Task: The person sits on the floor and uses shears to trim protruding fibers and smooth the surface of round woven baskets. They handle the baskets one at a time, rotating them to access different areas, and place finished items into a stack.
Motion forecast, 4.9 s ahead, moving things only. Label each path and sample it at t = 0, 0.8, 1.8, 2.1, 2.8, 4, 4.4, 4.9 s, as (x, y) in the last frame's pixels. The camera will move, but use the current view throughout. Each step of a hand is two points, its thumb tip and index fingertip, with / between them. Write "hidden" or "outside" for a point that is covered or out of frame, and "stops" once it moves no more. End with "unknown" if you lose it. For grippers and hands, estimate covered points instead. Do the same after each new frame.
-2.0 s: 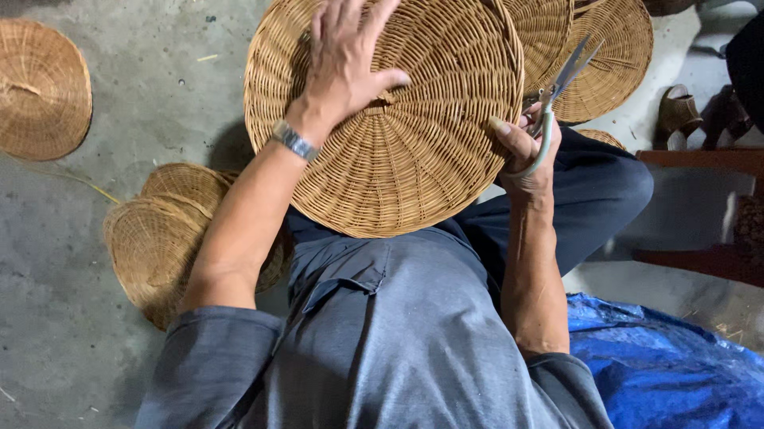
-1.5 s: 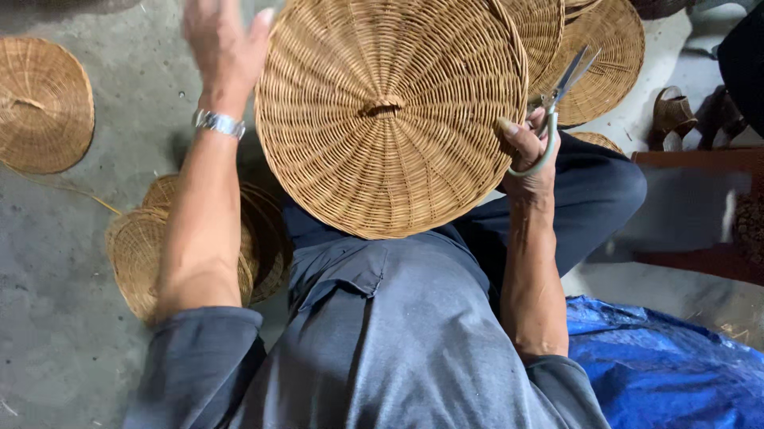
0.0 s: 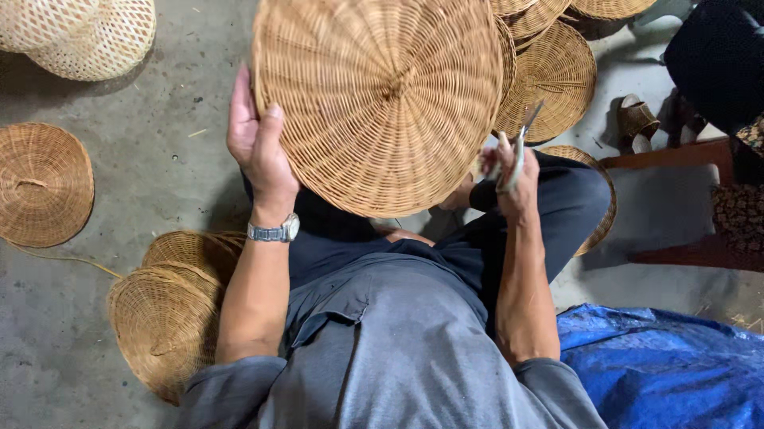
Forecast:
large round wicker lid: (388, 86) (375, 67) (400, 122) (402, 113) (417, 129) (406, 98) (417, 108) (409, 125)
shears with pale green handles: (521, 141) (508, 133) (547, 142) (535, 153) (562, 142) (539, 141) (543, 151) (553, 150)
left hand: (275, 110)/(247, 65) (305, 130)/(288, 95) (270, 99)/(298, 85) (276, 120)/(299, 106) (350, 32)/outside (289, 69)/(318, 63) (277, 90)/(322, 79) (296, 151)/(307, 126)
right hand: (501, 145)/(501, 148) (510, 134)/(492, 139) (525, 166)/(511, 138) (531, 153)/(502, 146) (525, 162)/(526, 135) (519, 153)/(510, 138) (526, 156)/(518, 135) (535, 165)/(527, 145)

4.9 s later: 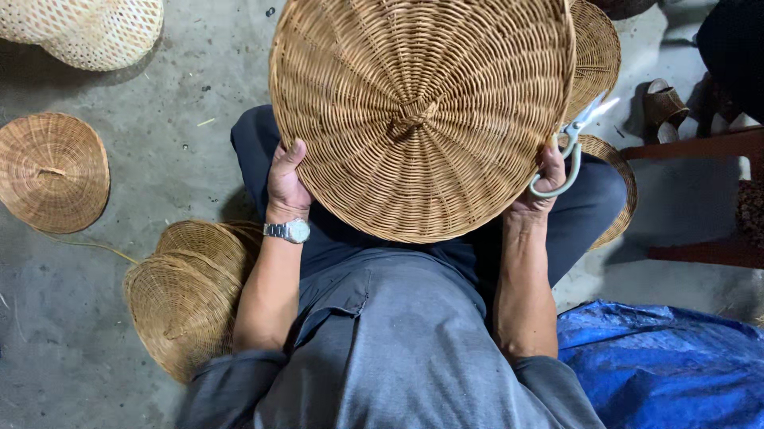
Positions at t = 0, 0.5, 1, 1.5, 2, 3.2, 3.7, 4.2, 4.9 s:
large round wicker lid: (415, 112) (418, 107) (408, 118) (384, 137) (379, 141) (363, 140) stops
shears with pale green handles: (571, 136) (583, 136) (575, 136) (536, 140) (458, 183) (423, 169) stops
left hand: (298, 142)/(309, 116) (284, 109)/(291, 85) (364, 134)/(338, 89) (386, 146)/(379, 123) (384, 152)/(380, 140) (375, 156)/(372, 155) stops
right hand: (551, 152)/(543, 131) (560, 151)/(551, 122) (551, 155)/(541, 127) (506, 160)/(498, 137) (446, 207)/(478, 182) (426, 191)/(452, 177) (425, 190)/(449, 176) (421, 184)/(444, 169) (428, 176)/(446, 168)

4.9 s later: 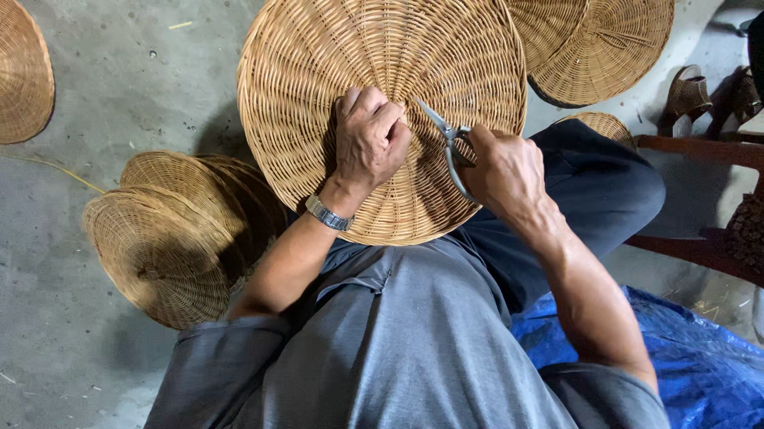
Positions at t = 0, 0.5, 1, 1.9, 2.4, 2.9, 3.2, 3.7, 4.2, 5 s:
large round wicker lid: (392, 95) (391, 96) (386, 108) (438, 63) (430, 58) (450, 39) (459, 23) (480, 29) (492, 54) (496, 44)
shears with pale green handles: (450, 136) (528, 129) (526, 130) (535, 130) (572, 133) (583, 99) (609, 93) (612, 120) (632, 131) (631, 126)
left hand: (401, 118)/(396, 123) (406, 117)/(396, 94) (277, 94)/(278, 92) (295, 73)/(292, 29) (252, 39)/(263, 44) (299, 57)/(306, 32) (411, 139)/(436, 114) (398, 175)/(411, 113) (444, 101)/(450, 23) (339, 62)/(340, 7)
right hand: (455, 152)/(477, 146) (499, 139)/(509, 141) (495, 140)/(509, 137) (506, 132)/(517, 126) (534, 143)/(534, 111) (553, 91)/(559, 97) (624, 101)/(570, 83) (587, 134)/(577, 105) (602, 152)/(597, 116) (598, 143)/(599, 106)

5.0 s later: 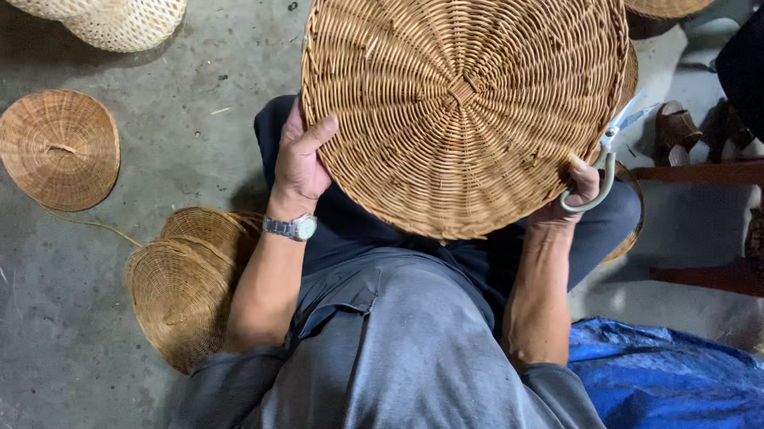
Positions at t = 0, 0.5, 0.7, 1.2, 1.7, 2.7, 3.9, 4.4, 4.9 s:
large round wicker lid: (462, 91) (463, 94) (438, 74) (423, 67) (416, 65) (370, 36) (378, 35) (359, 31) (335, 95)
shears with pale green handles: (606, 145) (597, 148) (577, 159) (447, 125) (442, 123) (537, 144) (519, 127) (596, 119) (473, 125)
left hand: (329, 119)/(328, 78) (335, 129)/(319, 74) (333, 125)/(313, 68) (350, 124)/(329, 75) (346, 126)/(323, 74) (255, 93)/(231, 47) (238, 80)/(211, 29) (226, 92)/(202, 41) (229, 103)/(170, 57)
right hand: (578, 164)/(573, 132) (560, 163)/(559, 129) (556, 135)/(578, 138) (434, 149)/(464, 132) (438, 151)/(462, 137) (513, 154)/(550, 139) (531, 149)/(547, 131) (554, 126)/(571, 119) (437, 149)/(433, 117)

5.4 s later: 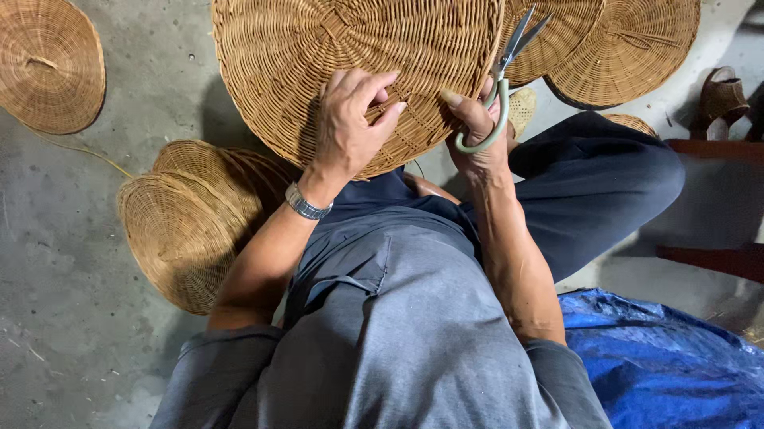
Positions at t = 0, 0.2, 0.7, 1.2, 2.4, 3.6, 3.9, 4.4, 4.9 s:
left hand: (399, 105)/(395, 73) (397, 101)/(391, 76) (398, 99)/(389, 78) (396, 111)/(402, 87) (386, 111)/(402, 88) (399, 107)/(392, 111) (402, 108)/(391, 115) (399, 120)/(395, 115) (395, 114)/(394, 109)
right hand: (451, 99)/(453, 66) (449, 101)/(449, 67) (448, 103)/(447, 73) (448, 101)/(450, 72) (446, 106)/(446, 89) (444, 105)/(438, 84) (441, 105)/(439, 82) (443, 107)/(447, 87) (442, 109)/(449, 89)

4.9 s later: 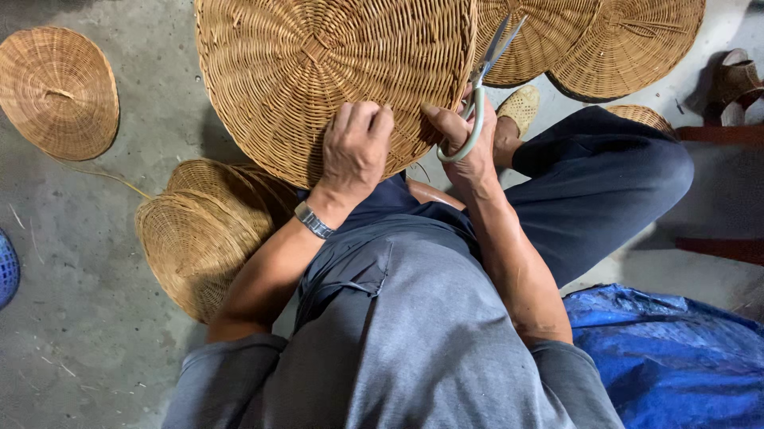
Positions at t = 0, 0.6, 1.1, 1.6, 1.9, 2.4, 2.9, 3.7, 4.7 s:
left hand: (386, 115)/(385, 111) (376, 125)/(386, 102) (375, 125)/(384, 114) (380, 114)/(382, 106) (374, 110)/(366, 92) (367, 117)/(366, 94) (380, 118)/(377, 108) (380, 119)/(373, 114) (375, 119)/(377, 98)
right hand: (432, 108)/(438, 87) (428, 108)/(437, 91) (429, 108)/(436, 88) (426, 106)/(437, 74) (426, 104)/(436, 72) (424, 105)/(435, 77) (425, 105)/(436, 78) (419, 106)/(429, 80) (445, 90)/(469, 85)

